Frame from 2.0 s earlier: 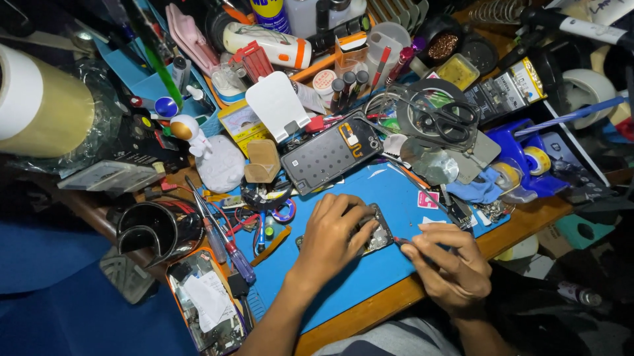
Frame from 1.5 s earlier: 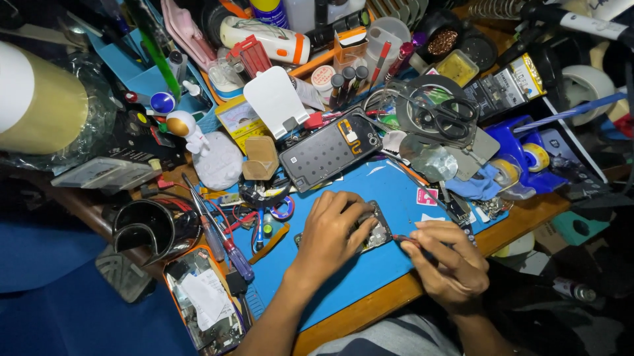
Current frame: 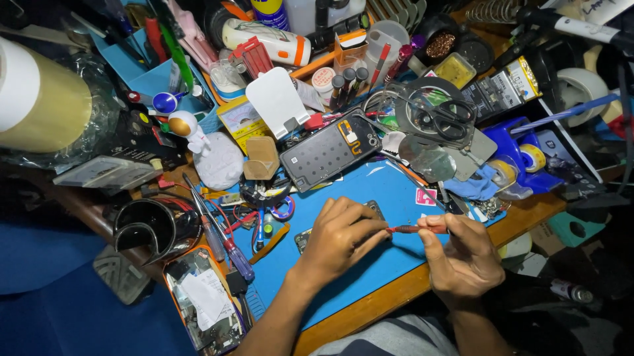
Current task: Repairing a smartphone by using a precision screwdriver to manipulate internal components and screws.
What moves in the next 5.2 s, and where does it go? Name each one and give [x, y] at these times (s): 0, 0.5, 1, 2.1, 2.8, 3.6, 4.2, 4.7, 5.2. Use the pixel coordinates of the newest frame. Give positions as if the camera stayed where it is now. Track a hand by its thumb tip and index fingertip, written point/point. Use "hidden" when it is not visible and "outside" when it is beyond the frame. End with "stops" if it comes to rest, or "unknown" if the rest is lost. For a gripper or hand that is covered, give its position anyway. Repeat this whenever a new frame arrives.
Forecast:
red precision screwdriver: [408, 229] [411, 227] [400, 238] [398, 239] [395, 240] [378, 251] [377, 254] [378, 249] [375, 249]
left hand: [391, 236]/[386, 227] [332, 167]/[329, 156] [368, 195]/[363, 185] [376, 213]/[377, 201] [376, 215]/[377, 203] [376, 213]/[377, 201] [376, 214]/[377, 202] [375, 214]/[376, 202] [300, 172]/[286, 158]
right hand: [424, 233]/[447, 218] [426, 230]/[449, 213] [403, 242]/[415, 227] [391, 241]/[404, 229] [389, 243]/[401, 231] [374, 260]/[385, 250] [365, 274]/[377, 264] [381, 265]/[387, 254] [388, 268]/[388, 253]

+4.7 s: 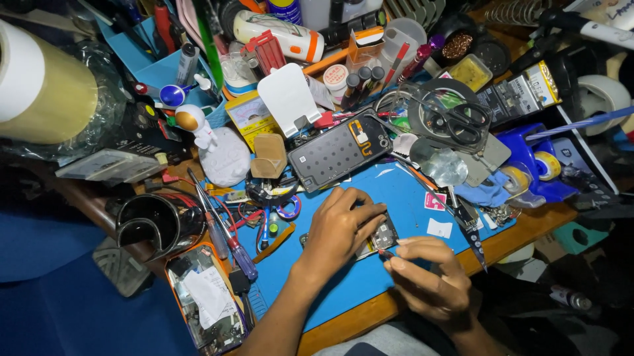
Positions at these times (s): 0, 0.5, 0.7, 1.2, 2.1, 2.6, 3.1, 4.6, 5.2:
red precision screwdriver: [385, 254] [382, 253] [382, 252] [384, 251] [390, 253] [390, 254] [387, 253] [419, 242] [407, 247]
small tan plastic box: [268, 156] [268, 156] [268, 156] [217, 164] stops
left hand: [383, 217]/[385, 205] [309, 173]/[296, 158] [286, 173]/[256, 148] [234, 175]/[217, 162] [285, 187]/[289, 191] [363, 247]/[371, 238] [371, 259]/[375, 244] [370, 220]/[368, 207] [374, 230]/[372, 209]
right hand: [388, 270]/[395, 260] [395, 273]/[396, 258] [394, 273]/[397, 259] [395, 268]/[398, 251] [400, 266]/[401, 252] [393, 266]/[398, 254] [391, 262]/[401, 249] [425, 248]/[445, 234] [410, 251]/[425, 238]

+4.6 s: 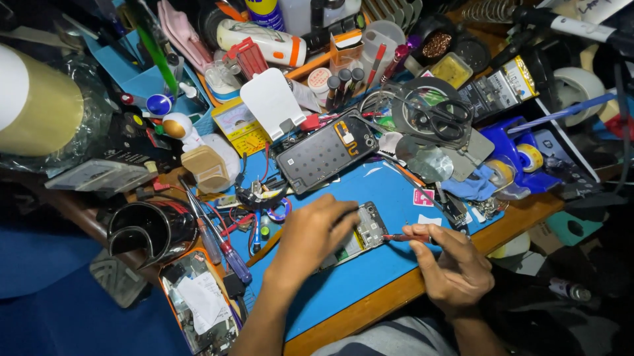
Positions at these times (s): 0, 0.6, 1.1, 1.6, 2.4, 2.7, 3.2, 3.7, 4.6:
red precision screwdriver: [406, 237] [395, 243] [395, 242] [384, 253] [379, 257] [379, 253] [379, 251] [382, 250] [389, 257]
left hand: [359, 218]/[357, 205] [363, 228]/[361, 208] stops
right hand: [413, 243]/[430, 228] [399, 247]/[411, 234] [397, 247]/[409, 234] [379, 263]/[392, 256] [376, 277]/[383, 269] [386, 273]/[385, 265] [386, 267]/[389, 258] [390, 269]/[393, 256] [389, 269]/[399, 258]

